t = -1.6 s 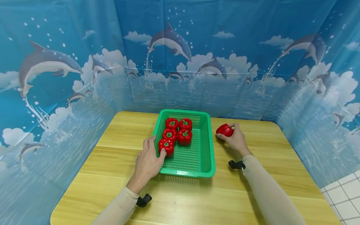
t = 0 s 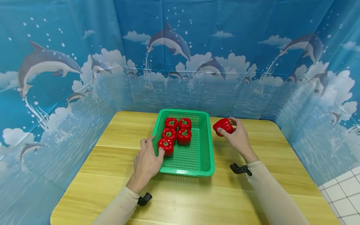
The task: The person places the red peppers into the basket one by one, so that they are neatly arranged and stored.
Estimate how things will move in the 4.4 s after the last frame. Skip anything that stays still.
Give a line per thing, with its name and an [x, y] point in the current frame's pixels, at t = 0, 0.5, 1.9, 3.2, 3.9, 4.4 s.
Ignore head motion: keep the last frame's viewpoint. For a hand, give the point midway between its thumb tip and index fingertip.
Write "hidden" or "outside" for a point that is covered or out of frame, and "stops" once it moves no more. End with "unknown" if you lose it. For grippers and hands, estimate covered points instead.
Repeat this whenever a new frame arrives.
red bell pepper: [223, 127] [213, 126] [189, 137] [182, 147] [182, 149] [182, 150]
right hand: [230, 122] [216, 125] [192, 137] [184, 148] [186, 149] [189, 147]

